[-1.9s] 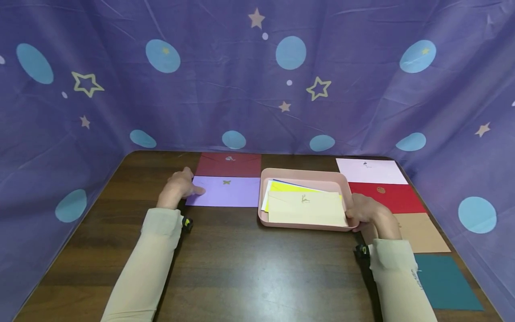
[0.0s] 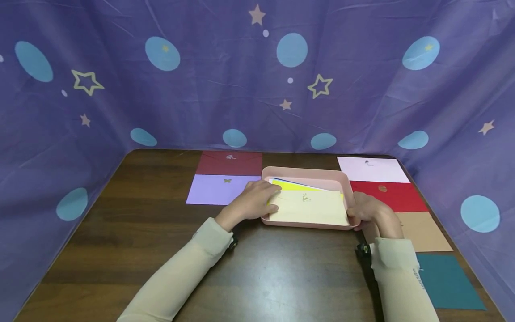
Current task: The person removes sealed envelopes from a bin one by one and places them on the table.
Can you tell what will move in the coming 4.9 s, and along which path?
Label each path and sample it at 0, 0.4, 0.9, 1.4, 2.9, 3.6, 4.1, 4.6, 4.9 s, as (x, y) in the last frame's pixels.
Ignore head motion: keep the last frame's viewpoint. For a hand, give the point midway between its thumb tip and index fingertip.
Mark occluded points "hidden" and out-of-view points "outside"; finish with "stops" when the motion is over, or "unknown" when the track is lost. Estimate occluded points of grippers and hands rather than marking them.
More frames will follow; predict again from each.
cream envelope: (307, 207) (308, 208) (308, 207) (309, 205) (306, 198) (280, 180) (256, 181) (225, 191) (217, 199)
left hand: (274, 198) (273, 200) (274, 193) (276, 193) (275, 188) (247, 171) (223, 170) (190, 181) (183, 187)

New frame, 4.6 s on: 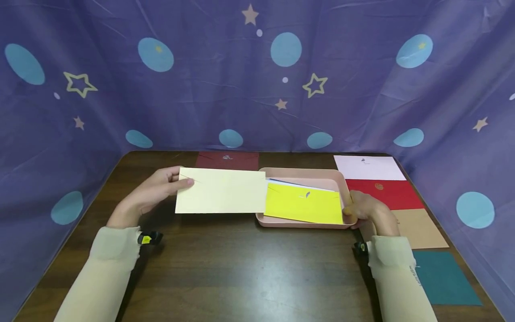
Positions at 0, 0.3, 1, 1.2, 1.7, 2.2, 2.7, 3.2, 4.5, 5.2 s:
cream envelope: (221, 191) (213, 200) (207, 219) (207, 223) (212, 228) stops
left hand: (186, 182) (179, 188) (170, 206) (170, 209) (178, 215) (180, 214) (180, 214) (180, 213) (190, 198) (228, 187)

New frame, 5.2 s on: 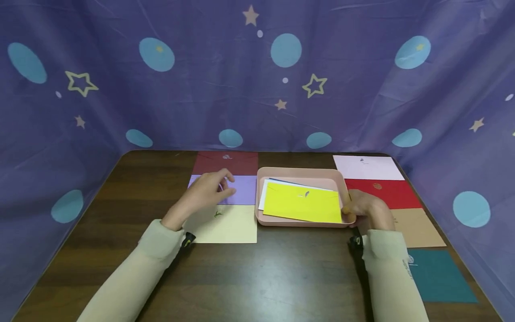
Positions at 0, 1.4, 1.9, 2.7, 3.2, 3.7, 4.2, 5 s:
bright yellow envelope: (303, 203) (302, 203) (305, 207) (306, 204) (304, 200) (279, 184) (254, 205) (215, 255)
left hand: (229, 186) (278, 193) (279, 193) (274, 194) (270, 191) (242, 180) (215, 195) (179, 238)

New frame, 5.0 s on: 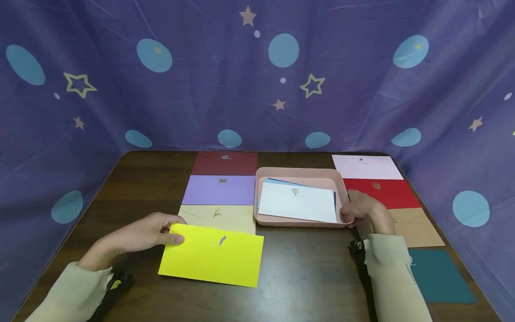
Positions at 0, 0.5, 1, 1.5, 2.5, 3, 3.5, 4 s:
bright yellow envelope: (213, 255) (207, 263) (206, 268) stops
left hand: (178, 238) (172, 247) (170, 252) (170, 252) (173, 230) (200, 207) (238, 197) (269, 191)

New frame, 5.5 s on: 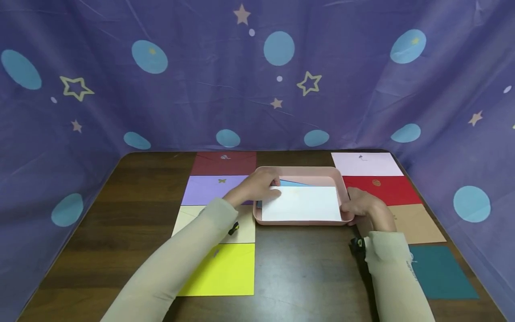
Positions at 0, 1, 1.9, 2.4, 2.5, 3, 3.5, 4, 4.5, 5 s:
white envelope: (300, 204) (303, 204) (268, 179) (209, 161) (193, 157) (156, 154) (156, 161) (155, 167) (158, 169) (159, 167)
left hand: (272, 189) (266, 200) (231, 168) (174, 152) (159, 149) (121, 144) unknown

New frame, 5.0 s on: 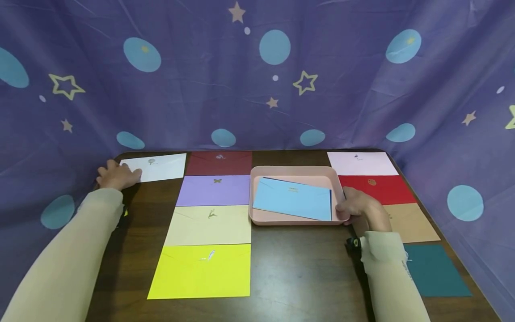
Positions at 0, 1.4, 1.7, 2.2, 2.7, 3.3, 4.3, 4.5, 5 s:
left hand: (125, 169) (146, 147) (185, 143) (249, 171) (267, 186) (268, 184) (271, 190) stops

